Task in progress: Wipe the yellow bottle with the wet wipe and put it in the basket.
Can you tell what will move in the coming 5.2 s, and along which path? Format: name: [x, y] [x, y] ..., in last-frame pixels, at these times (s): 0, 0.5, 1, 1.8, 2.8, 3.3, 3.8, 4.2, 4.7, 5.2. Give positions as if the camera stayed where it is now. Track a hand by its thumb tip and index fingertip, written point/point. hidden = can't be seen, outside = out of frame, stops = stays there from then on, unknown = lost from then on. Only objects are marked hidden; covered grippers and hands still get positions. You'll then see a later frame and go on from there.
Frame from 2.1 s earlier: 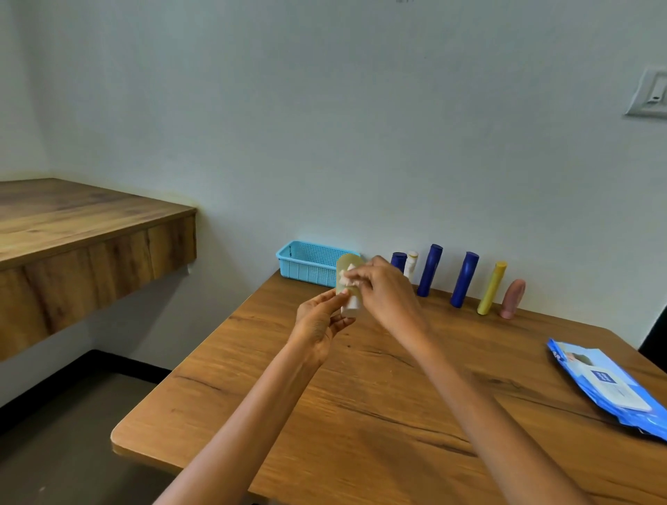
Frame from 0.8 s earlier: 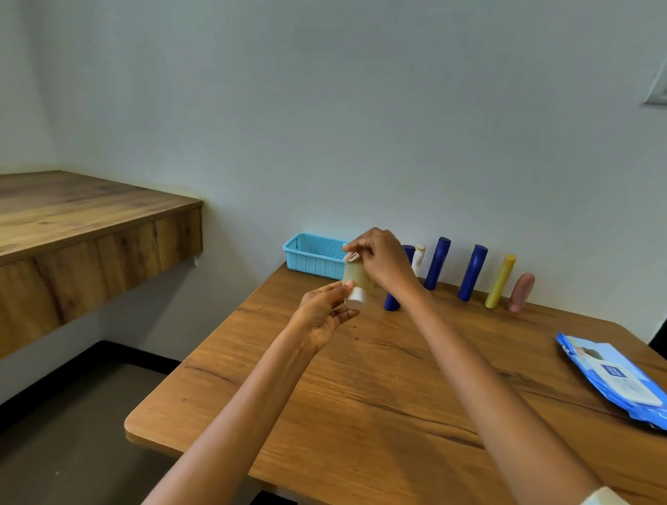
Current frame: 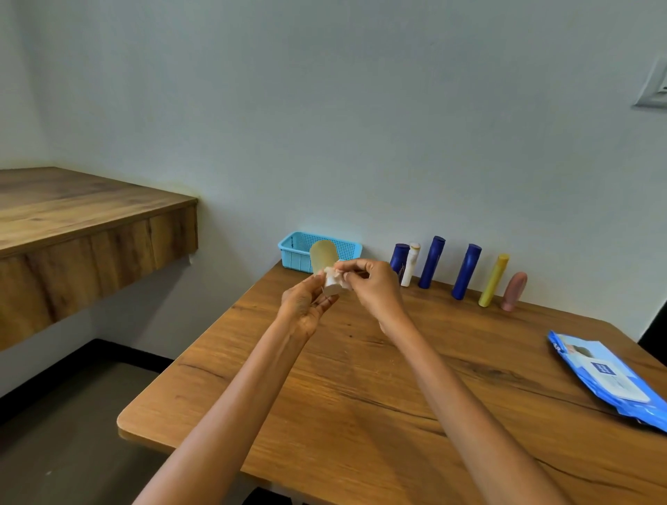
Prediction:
rounded yellow bottle with white cap: [326, 264] [314, 253] [309, 258] [328, 265] [311, 283] [310, 287] [310, 287] [305, 278] [307, 221] [303, 229]
crumpled white wet wipe: [335, 276] [342, 266] [342, 274] [345, 277] [349, 299] [337, 329] stops
left hand: [327, 277]/[330, 276] [337, 267]/[322, 257] [333, 274]/[314, 261] [339, 288]/[332, 274] [309, 304]/[305, 279] [315, 311]/[295, 271] [311, 298]/[301, 281] [307, 289]/[298, 278] [305, 236]/[301, 224] [291, 227]/[296, 225]
right hand: [344, 270]/[335, 263] [348, 269]/[347, 260] [343, 277]/[340, 270] [348, 270]/[344, 259] [353, 304]/[349, 291] [342, 323]/[332, 317] [338, 291]/[339, 280] [348, 283]/[328, 271] [313, 232]/[315, 227] [309, 237]/[309, 239]

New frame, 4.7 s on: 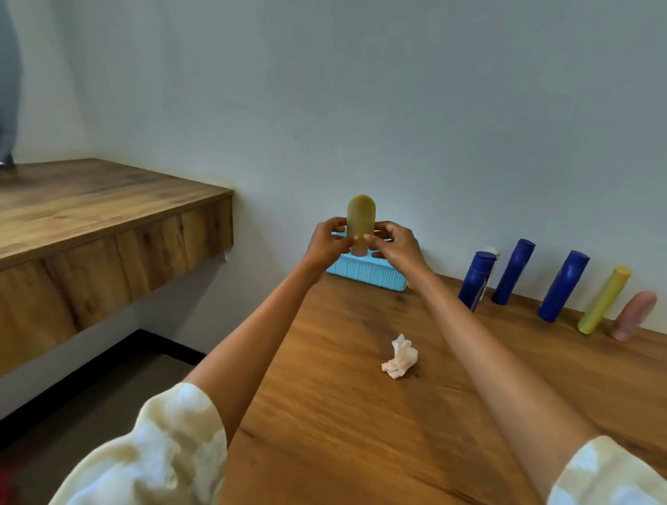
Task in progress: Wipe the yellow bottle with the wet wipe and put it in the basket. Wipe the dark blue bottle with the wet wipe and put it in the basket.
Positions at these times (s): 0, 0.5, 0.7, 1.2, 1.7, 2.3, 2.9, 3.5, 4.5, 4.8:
rounded yellow bottle with white cap: [361, 222] [351, 228] [354, 234] stops
crumpled white wet wipe: [400, 357] [400, 357] [400, 357] [400, 357] [400, 357] [400, 357] [393, 365] [378, 289] [373, 272] [393, 294]
dark blue bottle: [475, 281] [475, 281] [475, 281] [475, 281] [475, 281] [456, 288] [380, 291] [379, 315] [384, 319] [381, 313]
left hand: [356, 239]/[350, 224] [336, 224]/[341, 222] [338, 227]/[343, 229] [335, 226]/[335, 221] [452, 262]/[453, 243] [469, 260]/[456, 248] [384, 252]/[369, 249] [355, 271]/[365, 275] [362, 271]/[364, 264] [357, 274]/[359, 265]
right hand: [366, 234]/[367, 228] [357, 237]/[356, 239] [360, 245]/[360, 247] [372, 238]/[372, 231] [451, 219]/[449, 211] [499, 257]/[494, 248] [393, 364]/[383, 353] [386, 286]/[388, 278] [374, 269]/[371, 263] [391, 290]/[389, 283]

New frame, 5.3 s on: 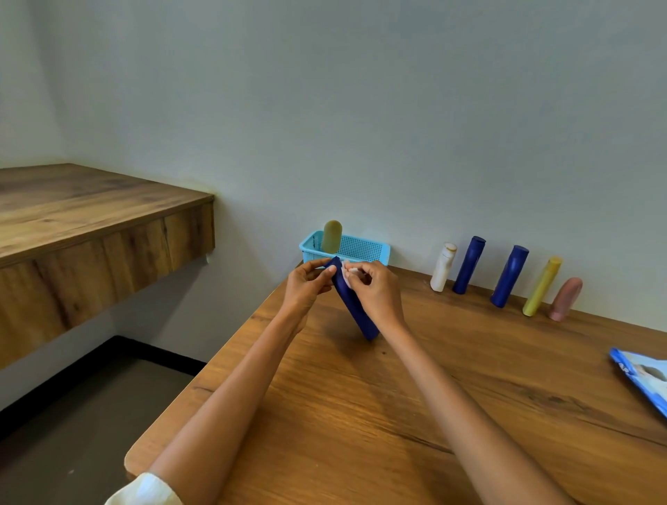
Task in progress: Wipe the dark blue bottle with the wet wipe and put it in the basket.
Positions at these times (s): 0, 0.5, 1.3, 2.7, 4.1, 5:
crumpled white wet wipe: [349, 272] [363, 287] [368, 307] [379, 301] [338, 260] [364, 286]
dark blue bottle: [353, 301] [356, 301] [349, 295] [352, 290] [343, 292] [349, 288]
right hand: [347, 269]/[347, 265] [359, 282]/[357, 279] [370, 305]/[362, 305] [382, 299]/[372, 300] [342, 258]/[339, 253] [364, 278]/[361, 276]

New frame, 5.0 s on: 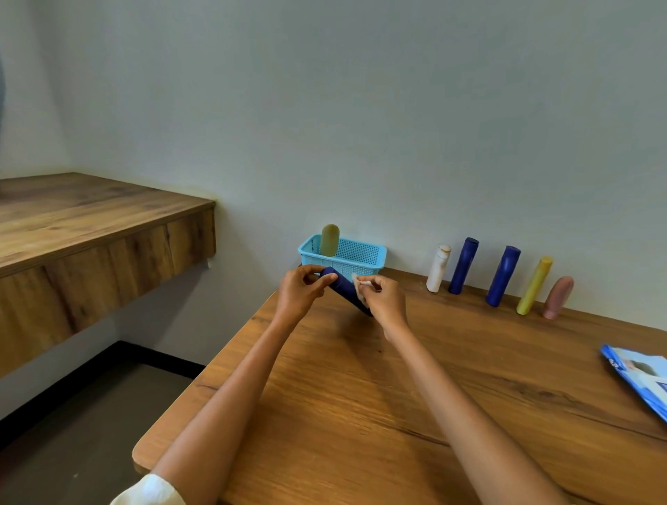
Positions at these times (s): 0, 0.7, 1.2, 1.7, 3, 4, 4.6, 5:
crumpled white wet wipe: [361, 287] [349, 276] [366, 297] [370, 299] [360, 289] [385, 304] [358, 279] [361, 287]
dark blue bottle: [346, 289] [348, 292] [347, 294] [348, 295] [352, 296] [352, 293] [359, 299] [360, 306]
right hand: [360, 279]/[357, 278] [348, 269]/[346, 273] [365, 287]/[357, 292] [371, 294]/[363, 301] [358, 283]/[352, 283] [389, 301]/[378, 303] [360, 276]/[359, 287] [362, 282]/[357, 291]

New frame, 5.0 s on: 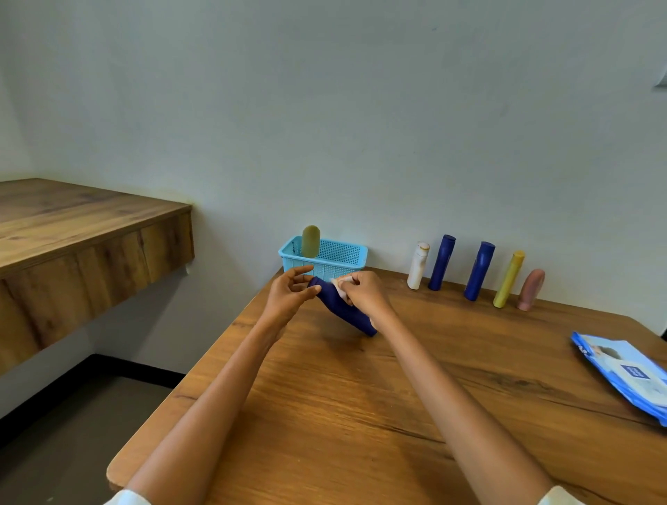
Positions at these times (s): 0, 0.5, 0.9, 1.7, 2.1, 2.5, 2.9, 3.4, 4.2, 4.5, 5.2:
crumpled white wet wipe: [342, 287] [361, 296] [359, 294] [327, 270] [366, 316] [350, 295] [330, 273] [332, 276] [358, 301] [332, 275] [332, 278]
dark blue bottle: [342, 306] [338, 294] [339, 291] [326, 293] [331, 293] [329, 294] [332, 298] [337, 300] [332, 293] [328, 293] [329, 304]
left hand: [319, 287]/[312, 268] [313, 289]/[320, 263] [327, 289]/[326, 267] [319, 274]/[311, 261] [311, 268]/[306, 256] [307, 272]/[311, 254] [310, 275]/[317, 254] [307, 280]/[321, 258] [312, 274]/[315, 255] [313, 269]/[310, 251] [312, 260]/[307, 249]
right hand: [343, 282]/[339, 292] [367, 290]/[356, 293] [361, 289]/[351, 293] [324, 268]/[319, 264] [362, 311]/[354, 310] [360, 292]/[348, 292] [330, 268]/[322, 266] [333, 268]/[321, 273] [362, 305]/[351, 297] [339, 271]/[330, 262] [319, 282]/[323, 281]

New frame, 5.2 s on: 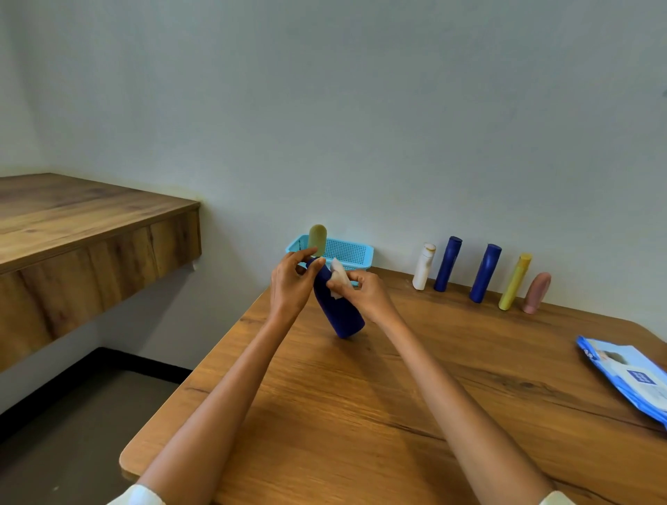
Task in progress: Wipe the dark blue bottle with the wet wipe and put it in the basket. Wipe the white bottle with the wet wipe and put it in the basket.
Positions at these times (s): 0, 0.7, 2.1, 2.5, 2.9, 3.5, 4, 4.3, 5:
crumpled white wet wipe: [339, 276] [364, 280] [348, 339] [354, 345] stops
dark blue bottle: [336, 302] [326, 296] [331, 291] [344, 278] [354, 218] [340, 236] stops
left hand: [319, 258]/[314, 248] [311, 255]/[305, 245] [334, 257]/[328, 248] [345, 242]/[346, 231] [326, 202]/[333, 208] [336, 221]/[339, 234] [350, 237]/[349, 225] [415, 255]/[407, 240] [417, 244]/[407, 231]
right hand: [326, 280]/[330, 279] [354, 283]/[359, 267] [354, 315]/[350, 325] [344, 279]/[345, 270] [357, 218]/[361, 214] [341, 237]/[346, 234] [374, 230]/[377, 227] [431, 255]/[435, 243] [438, 258]/[439, 245]

